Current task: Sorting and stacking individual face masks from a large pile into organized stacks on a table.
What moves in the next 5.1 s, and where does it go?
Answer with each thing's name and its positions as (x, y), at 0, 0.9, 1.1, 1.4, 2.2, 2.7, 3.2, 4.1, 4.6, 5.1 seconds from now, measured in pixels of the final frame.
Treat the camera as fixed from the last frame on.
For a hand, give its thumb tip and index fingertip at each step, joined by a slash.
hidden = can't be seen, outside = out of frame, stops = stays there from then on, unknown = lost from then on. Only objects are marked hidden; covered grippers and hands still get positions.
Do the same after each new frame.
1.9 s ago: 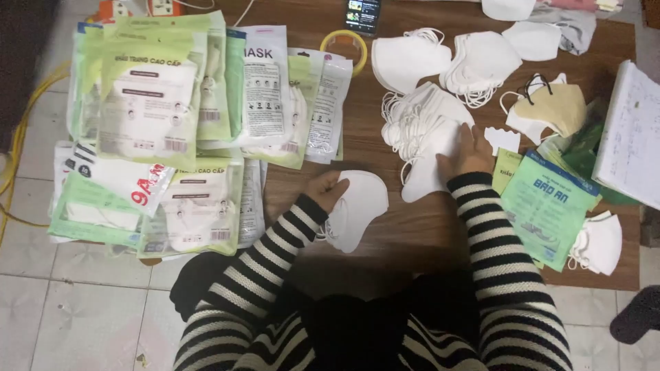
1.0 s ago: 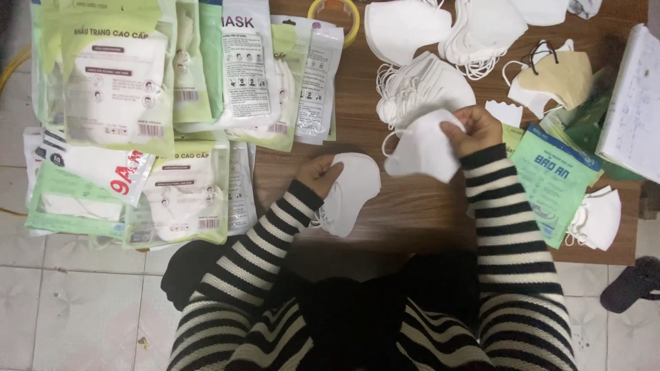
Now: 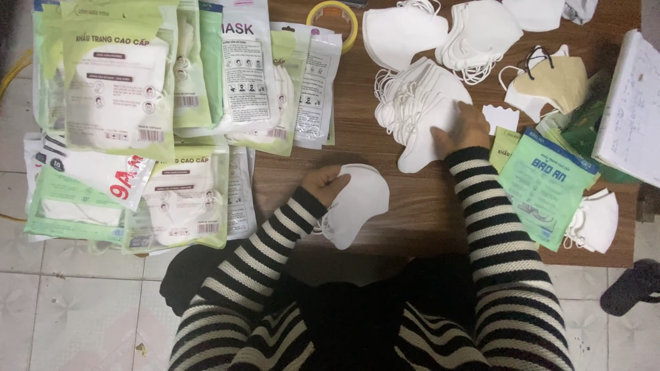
stack of white face masks: (357, 203) (341, 202) (349, 205) (358, 202) (353, 201) (351, 204) (360, 203) (357, 203) (354, 204) (362, 201)
white face mask: (430, 134) (377, 193) (361, 203) hidden hidden hidden hidden hidden hidden hidden
white face mask: hidden hidden (440, 117) (440, 117) (423, 148) (362, 201) hidden hidden hidden hidden
white face mask: hidden hidden hidden hidden hidden (437, 109) (437, 109) (422, 134) (362, 197) hidden
right hand: (434, 130)/(460, 102) (380, 158)/(385, 149) (364, 171)/(369, 164) (373, 157)/(375, 147) (445, 115)/(450, 110) (365, 167)/(368, 163) (391, 143)/(407, 120) (450, 114)/(458, 109) (370, 169)/(373, 165) (425, 125)/(454, 98)

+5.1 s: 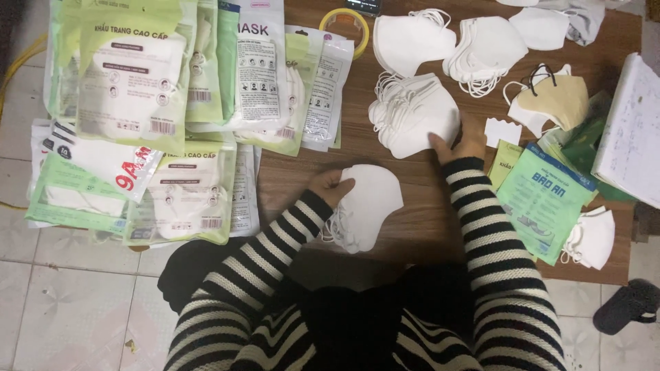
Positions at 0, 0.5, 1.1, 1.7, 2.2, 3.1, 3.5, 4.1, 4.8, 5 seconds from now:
white face mask: (426, 120) (426, 120) (423, 131) (368, 202) hidden hidden hidden hidden hidden hidden
white face mask: hidden hidden hidden (428, 115) (428, 115) (403, 160) (368, 200) hidden hidden hidden
white face mask: hidden hidden hidden hidden hidden hidden (427, 113) (427, 113) (433, 122) (402, 162)
left hand: (355, 179)/(355, 178) (356, 179)/(356, 177) (355, 177)/(354, 173) (360, 179)/(354, 173) (351, 180)/(354, 157) (359, 171)/(362, 174) (356, 173)/(358, 175) (352, 174)/(361, 173) (348, 172)/(355, 183) (345, 168)/(353, 180)
right hand: (431, 134)/(460, 110) (430, 137)/(471, 108) (447, 129)/(452, 127) (381, 182)/(386, 181) (429, 133)/(452, 112) (425, 147)/(429, 145) (387, 171)/(387, 160) (431, 132)/(476, 105) (454, 118)/(458, 117) (421, 146)/(421, 143)

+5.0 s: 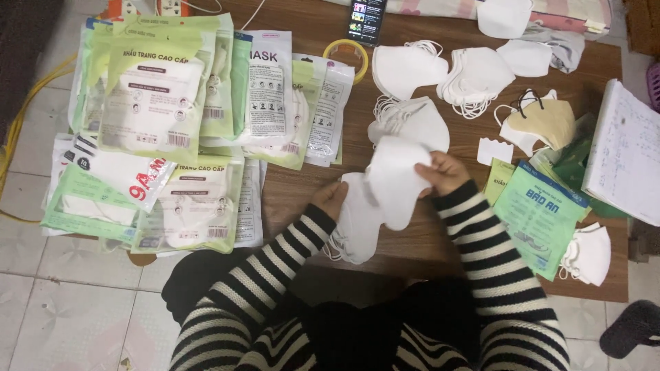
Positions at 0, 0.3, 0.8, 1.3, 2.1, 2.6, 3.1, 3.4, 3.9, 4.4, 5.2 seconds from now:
white face mask: (398, 179) (365, 207) (363, 210) hidden hidden hidden hidden hidden hidden hidden hidden
white face mask: hidden hidden (418, 134) (418, 134) (423, 134) (424, 136) (420, 135) (420, 135) (419, 135) (382, 200) (369, 209)
right hand: (415, 165)/(416, 161) (378, 188)/(382, 188) (376, 189)/(379, 189) (430, 148)/(454, 134) (447, 144)/(454, 141) (444, 149)/(459, 141) (441, 152)/(449, 157) (445, 147)/(451, 144) (446, 147)/(447, 142) (410, 183)/(409, 176) (398, 172)/(400, 173)

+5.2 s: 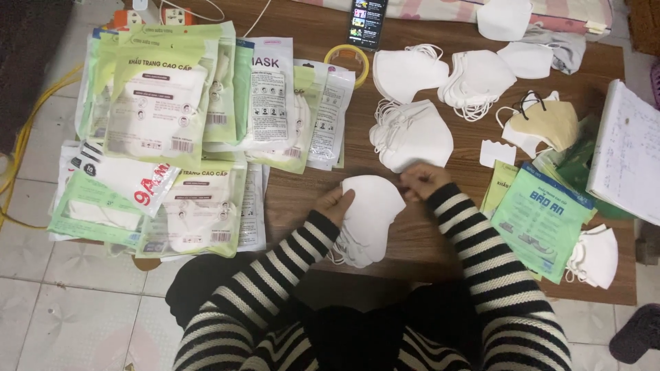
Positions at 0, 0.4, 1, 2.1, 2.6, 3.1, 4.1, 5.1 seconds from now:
white face mask: (421, 136) (421, 136) (421, 136) (392, 188) (370, 219) (371, 221) hidden hidden
left hand: (352, 189)/(359, 192) (359, 195)/(362, 200) (360, 196)/(364, 202) (357, 192)/(362, 204) (353, 192)/(360, 202) (350, 188)/(360, 201) (351, 176)/(352, 183) (347, 176)/(350, 183)
right hand: (401, 176)/(402, 176) (429, 155)/(448, 140) (426, 159)/(443, 146) (409, 189)/(409, 174) (376, 208)/(379, 177) (373, 205)/(374, 184) (388, 177)/(384, 173) (377, 206)/(377, 183)

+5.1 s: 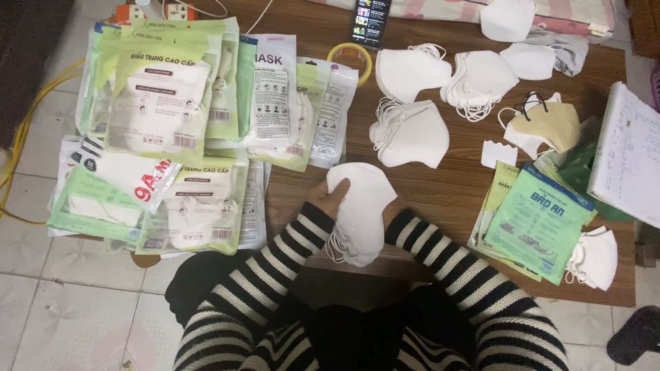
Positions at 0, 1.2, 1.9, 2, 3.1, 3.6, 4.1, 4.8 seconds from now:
white face mask with valve: hidden (422, 161) (418, 158) (413, 163) (375, 213) (369, 214) hidden hidden
left hand: (349, 176)/(352, 183) (357, 181)/(360, 189) (357, 187)/(355, 188) (354, 186)/(353, 187) (350, 180)/(355, 191) (356, 177)/(361, 187) (362, 192)/(361, 190) (362, 191)/(357, 187)
right hand: (378, 207)/(379, 183) (425, 156)/(459, 134) (423, 155)/(442, 132) (419, 160)/(430, 135) (378, 184)/(374, 176) (366, 199)/(370, 178) (429, 149)/(430, 146) (434, 161)/(464, 135)

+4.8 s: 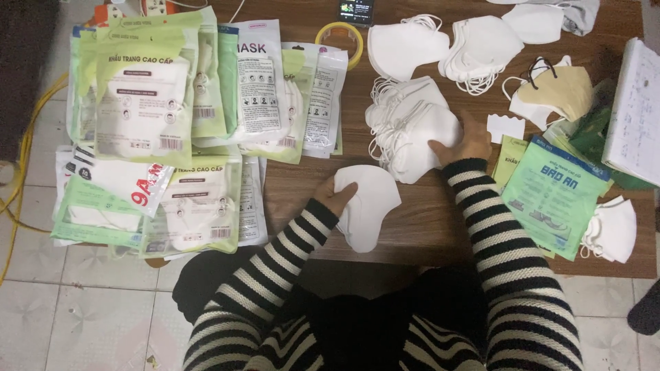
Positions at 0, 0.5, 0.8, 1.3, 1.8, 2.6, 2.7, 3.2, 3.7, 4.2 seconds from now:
stack of white face masks: (366, 205) (366, 204) (365, 203) (362, 204) (367, 203) (360, 205) (351, 204) (358, 216) (370, 203) (373, 202)
white face mask: (426, 140) (423, 147) (426, 148) (368, 205) hidden hidden hidden hidden hidden hidden
white face mask: hidden hidden hidden (425, 139) (425, 139) (417, 157) (400, 180) (361, 216) hidden hidden
left hand: (357, 181)/(353, 176) (359, 180)/(354, 175) (357, 179)/(353, 175) (361, 179)/(352, 177) (358, 178)/(354, 175) (348, 178)/(351, 177) (345, 177)/(341, 173) (355, 204)/(342, 185) (361, 190)/(352, 171) (359, 187)/(351, 171)
right hand: (433, 143)/(463, 113) (446, 132)/(452, 132) (461, 116)/(465, 114) (374, 166)/(377, 164) (420, 144)/(445, 117) (442, 132)/(450, 128) (404, 158)/(411, 151) (399, 169)/(403, 159) (411, 148)/(448, 116) (420, 155)/(450, 124)

